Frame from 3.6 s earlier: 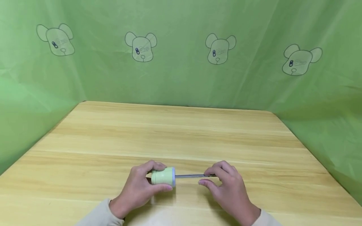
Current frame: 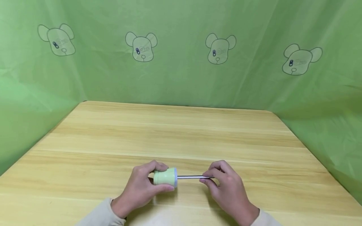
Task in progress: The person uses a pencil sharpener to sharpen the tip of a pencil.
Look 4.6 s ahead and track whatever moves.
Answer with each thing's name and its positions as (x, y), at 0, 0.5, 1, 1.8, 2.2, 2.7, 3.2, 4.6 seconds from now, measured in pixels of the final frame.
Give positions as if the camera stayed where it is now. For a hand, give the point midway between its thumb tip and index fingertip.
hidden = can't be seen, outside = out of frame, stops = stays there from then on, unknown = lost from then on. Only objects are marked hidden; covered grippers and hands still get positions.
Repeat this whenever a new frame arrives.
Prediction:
black striped pencil: (195, 177) (194, 179) (195, 178) (194, 176) (194, 178) (194, 178) (193, 179) (192, 184)
right hand: (210, 179) (208, 179) (210, 180) (210, 178) (210, 180) (209, 179) (210, 180) (209, 188)

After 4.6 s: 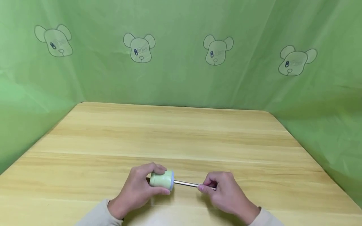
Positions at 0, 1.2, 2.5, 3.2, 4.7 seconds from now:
green pencil sharpener with blue lid: (162, 180) (168, 181) (169, 185) (162, 178) (164, 176)
black striped pencil: (191, 185) (196, 183) (198, 185) (192, 178) (193, 175)
left hand: (176, 183) (183, 184) (188, 186) (182, 175) (184, 176)
right hand: (208, 188) (207, 185) (208, 183) (205, 176) (205, 177)

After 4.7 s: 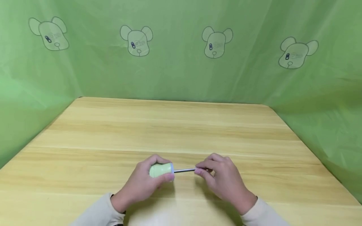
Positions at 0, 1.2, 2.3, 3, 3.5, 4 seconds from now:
green pencil sharpener with blue lid: (162, 171) (160, 173) (161, 175) (151, 165) (153, 165) (154, 168)
black striped pencil: (191, 169) (191, 171) (188, 176) (205, 160) (210, 152) (218, 148)
left hand: (182, 170) (177, 166) (184, 176) (174, 162) (174, 162) (174, 167)
right hand: (203, 171) (205, 170) (198, 177) (218, 164) (224, 157) (226, 151)

